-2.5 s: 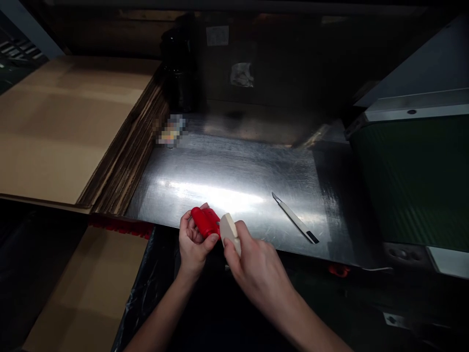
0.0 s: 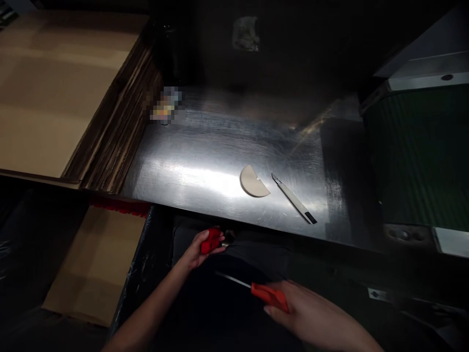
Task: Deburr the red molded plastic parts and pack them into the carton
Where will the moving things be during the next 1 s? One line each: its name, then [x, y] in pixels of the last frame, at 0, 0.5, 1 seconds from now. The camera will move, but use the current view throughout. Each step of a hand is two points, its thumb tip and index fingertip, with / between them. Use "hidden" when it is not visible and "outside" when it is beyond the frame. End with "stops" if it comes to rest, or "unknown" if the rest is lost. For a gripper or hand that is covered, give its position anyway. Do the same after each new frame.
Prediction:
red molded plastic part: [211, 241] [216, 245] [194, 245]
orange-red air blow gun: [268, 294] [267, 266] [309, 285]
left hand: [210, 229]/[218, 230] [217, 267]/[218, 222] [184, 229]/[209, 234]
right hand: [265, 300]/[266, 303] [263, 277]/[277, 287] [294, 283]/[292, 281]

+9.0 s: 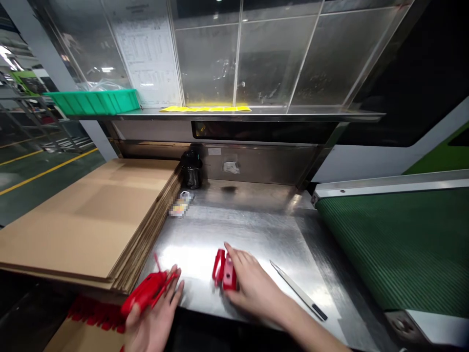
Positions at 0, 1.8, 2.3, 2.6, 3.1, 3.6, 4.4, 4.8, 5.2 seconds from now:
white deburring knife: [299, 290] [299, 290] [299, 290] [299, 290] [293, 285] [304, 310] outside outside outside
red molded plastic part: [225, 271] [222, 245] stops
red molded plastic part: [145, 292] hidden [264, 325] [257, 330] outside outside outside stops

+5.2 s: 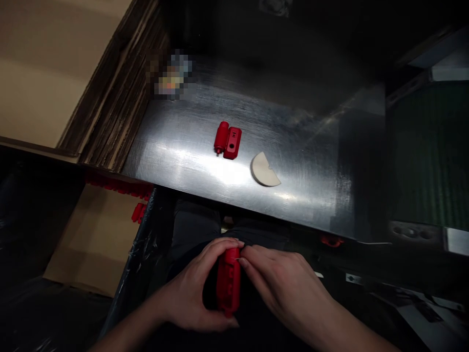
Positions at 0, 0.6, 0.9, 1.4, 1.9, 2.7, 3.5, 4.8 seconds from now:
left hand: [237, 330]/[238, 243] [238, 333]/[238, 243] [238, 333]/[238, 245] [238, 335]/[240, 247] [236, 334]/[242, 252] [238, 335]/[243, 251] [236, 332]/[242, 250] [239, 333]/[247, 251]
right hand: [243, 259]/[241, 272] [247, 261]/[246, 276] [246, 260]/[246, 276] [247, 263]/[248, 278] [246, 267]/[246, 281] [249, 266]/[251, 288] [249, 266]/[248, 283] [253, 269]/[245, 280]

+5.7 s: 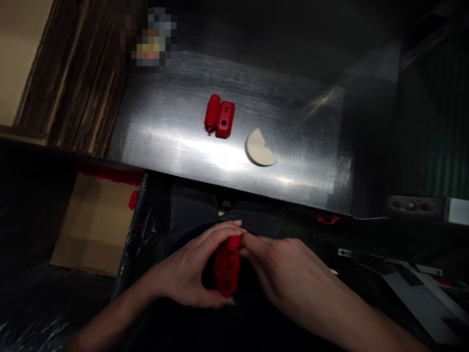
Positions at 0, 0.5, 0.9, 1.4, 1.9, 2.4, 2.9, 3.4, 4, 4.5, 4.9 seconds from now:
white deburring knife: hidden hidden hidden hidden [245, 242] hidden hidden hidden [249, 258] stops
red molded plastic part: [228, 265] [228, 264] [229, 263] [230, 262] [229, 260] [229, 261] [227, 266] [229, 271] [231, 277] stops
left hand: [230, 306]/[241, 232] [230, 306]/[242, 231] [232, 306]/[242, 230] [235, 306]/[246, 229] [234, 306]/[243, 227] [240, 299]/[244, 222] [240, 308]/[244, 229] [240, 313]/[246, 234] [232, 306]/[246, 244] [234, 305]/[250, 244] [234, 303]/[251, 243]
right hand: [251, 254]/[240, 261] [250, 252]/[242, 262] [252, 252]/[241, 260] [255, 253]/[240, 258] [242, 244]/[249, 267] [248, 241]/[246, 246] [244, 250]/[241, 253] [246, 252]/[244, 255] [249, 260]/[252, 278] [249, 261]/[248, 275] [249, 262]/[250, 280]

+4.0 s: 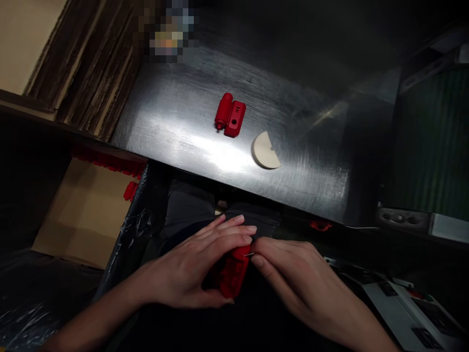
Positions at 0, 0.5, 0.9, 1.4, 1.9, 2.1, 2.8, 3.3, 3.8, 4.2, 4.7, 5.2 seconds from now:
white deburring knife: [251, 254] [252, 255] [252, 255] [266, 238] [268, 248] [267, 249] [255, 255] hidden hidden hidden hidden [248, 245]
red molded plastic part: [233, 271] [234, 270] [236, 269] [236, 267] [234, 265] [235, 263] [232, 262] stops
left hand: [231, 299]/[252, 240] [233, 298]/[256, 239] [233, 297]/[257, 239] [236, 294]/[259, 235] [236, 284]/[249, 229] [236, 282]/[250, 231] [229, 282]/[246, 237] [231, 283]/[252, 233] [233, 285]/[252, 230] [234, 285]/[252, 228] [233, 287]/[250, 227] [231, 290]/[245, 227]
right hand: [252, 256]/[253, 273] [251, 256]/[249, 271] [251, 258]/[251, 275] [265, 240]/[274, 266] [248, 245]/[249, 253] [252, 245]/[252, 254] [257, 255]/[254, 261] [258, 252]/[250, 256] [260, 252]/[255, 261] [257, 252]/[257, 264] [254, 251]/[253, 262] [252, 248]/[257, 266]

